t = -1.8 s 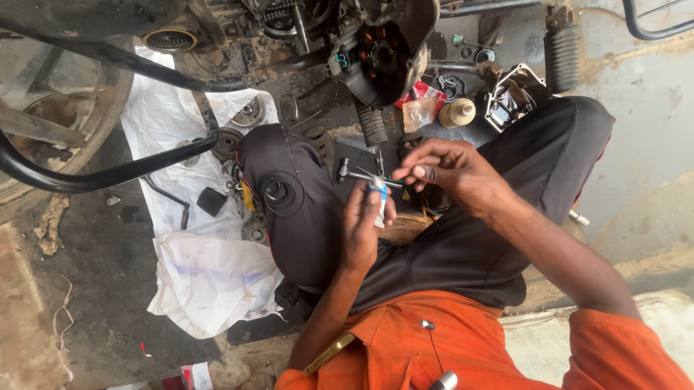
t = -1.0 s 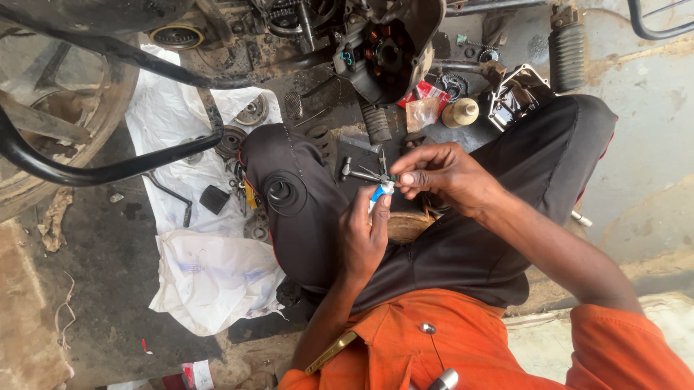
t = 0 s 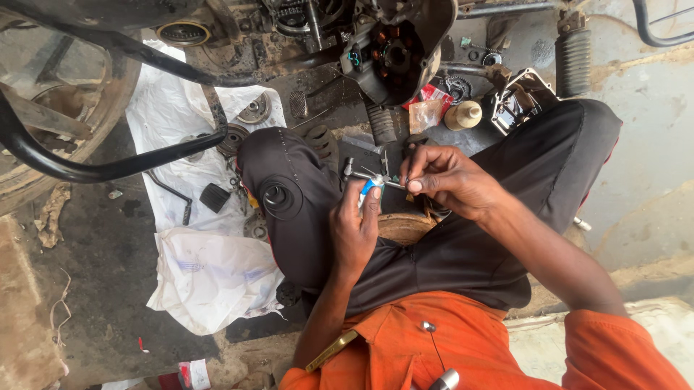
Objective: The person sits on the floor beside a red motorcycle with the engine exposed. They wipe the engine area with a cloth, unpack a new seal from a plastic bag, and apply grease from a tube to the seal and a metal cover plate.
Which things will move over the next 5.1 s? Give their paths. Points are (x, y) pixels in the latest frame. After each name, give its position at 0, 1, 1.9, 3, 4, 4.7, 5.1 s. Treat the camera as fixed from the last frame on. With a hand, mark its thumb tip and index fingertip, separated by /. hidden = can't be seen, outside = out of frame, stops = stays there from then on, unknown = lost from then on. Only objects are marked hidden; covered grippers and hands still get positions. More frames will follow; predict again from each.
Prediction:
blue and white grease tube: (371, 188) (360, 174) (363, 177) (364, 180) (349, 179) stops
tiny black O-ring: hidden hidden hidden hidden (364, 131) (372, 138) (370, 149)
left hand: (377, 190)/(376, 188) (362, 177)/(370, 187) (367, 180)/(374, 186) (365, 178)/(372, 183) (344, 171)/(357, 173) (340, 173)/(353, 176) (346, 176)/(356, 178)
right hand: (412, 185)/(417, 177) outside outside outside (370, 117)/(352, 107) (366, 140)/(352, 128) (360, 150)/(355, 141)

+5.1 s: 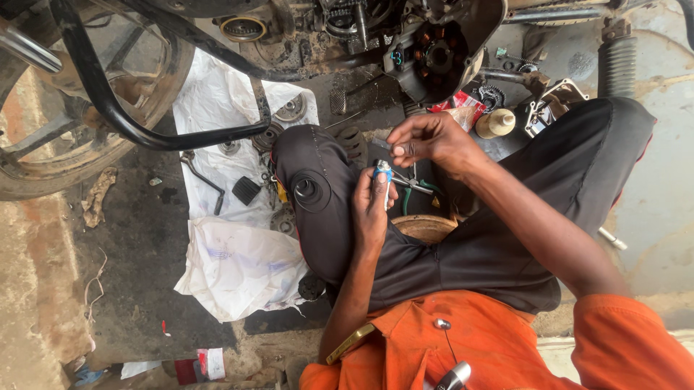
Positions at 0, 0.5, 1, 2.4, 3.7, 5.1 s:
tiny black O-ring: (408, 149) (396, 159) (393, 167) hidden hidden hidden
left hand: (382, 175)/(391, 178) (384, 177)/(391, 179) (383, 176)/(390, 180) (384, 181)/(393, 186) (384, 190)/(395, 189) (381, 192)/(391, 191)
right hand: (398, 150)/(393, 142) (397, 155)/(390, 155) (398, 167)/(390, 163) (363, 42)/(361, 42) (344, 53)/(374, 29) (351, 56)/(376, 25)

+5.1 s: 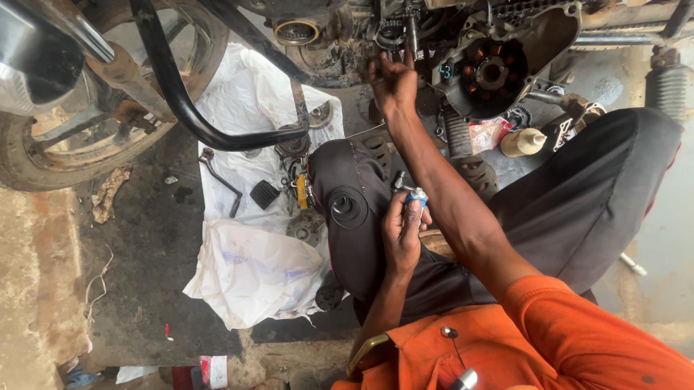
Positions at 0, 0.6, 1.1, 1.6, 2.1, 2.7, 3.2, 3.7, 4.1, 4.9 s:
blue and white grease tube: (416, 199) (418, 201) (414, 200) (407, 198) (417, 213) (420, 215) (458, 215) (500, 184) (509, 188) (381, 192)
grey-brown cloth rag: hidden hidden hidden hidden (528, 269) (552, 338) (548, 313) stops
left hand: (416, 202)/(425, 201) (417, 202)/(425, 201) (412, 199)/(420, 196) (404, 196)/(412, 193) (423, 212)/(427, 216) (423, 211)/(427, 221) (471, 220)/(475, 204) (513, 240)/(479, 186) (278, 244)/(287, 233) (317, 228)/(277, 213)
right hand: (385, 65)/(410, 36) (401, 114)/(402, 97) outside unknown

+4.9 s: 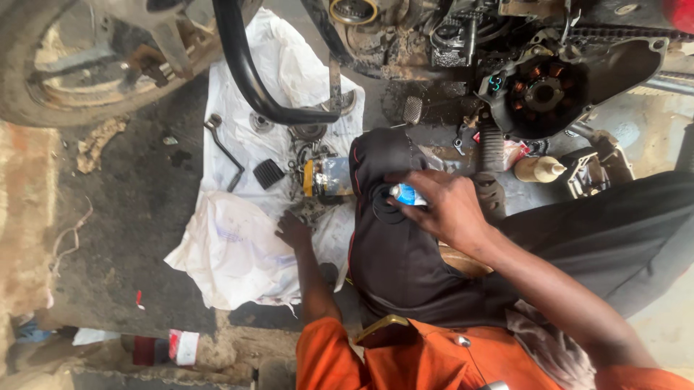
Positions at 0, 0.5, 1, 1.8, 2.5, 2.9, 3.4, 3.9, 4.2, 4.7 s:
blue and white grease tube: (408, 195) (417, 189) (441, 221) (402, 172) (408, 134) (446, 95) (472, 137) (599, 144) (602, 144) (612, 150)
round metal cover plate: hidden hidden hidden (255, 213) (284, 189) (316, 174) (418, 154) (503, 157) (518, 153) (528, 146)
black rubber oil seal: (385, 198) (385, 198) (385, 198) (385, 198) (406, 157) (419, 132) (457, 178) (568, 175) (571, 170) (577, 163)
left hand: (314, 217)/(277, 196) (316, 225)/(277, 201) (315, 225)/(277, 209) (249, 207)/(241, 203) (264, 199)/(251, 178) (296, 183)/(278, 159) (404, 173)/(391, 141) (492, 175)/(472, 139) (513, 175)/(490, 136) (515, 161)/(496, 140)
right hand: (398, 205)/(396, 178) (408, 200)/(404, 179) (418, 235)/(419, 225) (385, 186)/(390, 162) (385, 157)/(390, 152) (410, 115)/(411, 112) (435, 152)/(442, 139) (528, 163)/(578, 126) (536, 171)/(546, 145) (547, 156)/(564, 135)

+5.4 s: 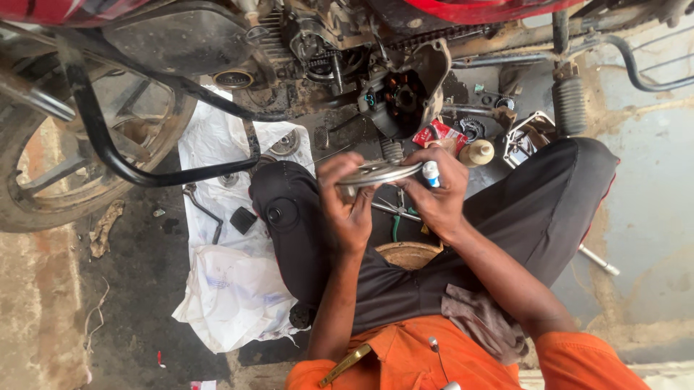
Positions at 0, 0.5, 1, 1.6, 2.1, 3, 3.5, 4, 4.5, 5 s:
blue and white grease tube: (432, 174) (429, 181) (423, 151) (411, 155) (424, 169) (350, 315) stops
round metal cover plate: (380, 173) (382, 180) (378, 153) (375, 156) (321, 179) (251, 244) (272, 242) (357, 223) (360, 187) (376, 199)
black rubber oil seal: hidden hidden hidden hidden (323, 183) (253, 247) (273, 246) hidden hidden hidden
left hand: (379, 184)/(354, 168) (376, 185)/(358, 183) (379, 165)/(354, 150) (377, 166)/(348, 153) (324, 197)/(286, 181) (254, 267)/(200, 258) (271, 262)/(218, 245) (350, 237)/(325, 217) (337, 208)/(341, 196) (344, 207)/(348, 194)
right hand: (392, 175)/(409, 158) (401, 178)/(413, 164) (391, 160)/(413, 140) (386, 160)/(406, 140) (409, 188)/(414, 166) (389, 303)/(369, 294) (384, 334)/(377, 325) (379, 226)/(378, 207) (401, 194)/(379, 185) (402, 202)/(396, 192)

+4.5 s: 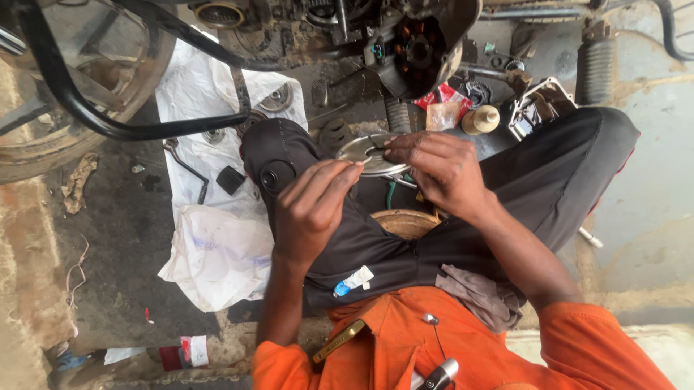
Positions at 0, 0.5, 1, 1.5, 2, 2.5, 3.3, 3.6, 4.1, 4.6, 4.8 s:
round metal cover plate: (373, 155) (386, 168) (384, 171) (375, 175) (370, 178) (379, 170) (300, 154) (197, 232) (239, 241) (327, 193) (369, 145)
black rubber oil seal: hidden hidden hidden hidden hidden hidden hidden hidden hidden (316, 202) (363, 150)
left hand: (348, 176)/(354, 163) (353, 175)/(359, 162) (354, 171)/(360, 162) (348, 175)/(357, 163) (350, 172)/(357, 161) (362, 168)/(361, 167) (257, 170)/(254, 157) (148, 202)/(164, 193) (193, 191)/(224, 186) (293, 139)/(302, 150) (333, 109)/(344, 123)
right hand: (413, 163)/(392, 154) (411, 172)/(406, 162) (406, 178)/(399, 166) (402, 178)/(380, 159) (403, 178)/(376, 162) (398, 176)/(380, 152) (428, 148)/(423, 136) (370, 158)/(368, 138) (297, 155)/(301, 149) (417, 149)/(398, 129) (429, 228)/(415, 220)

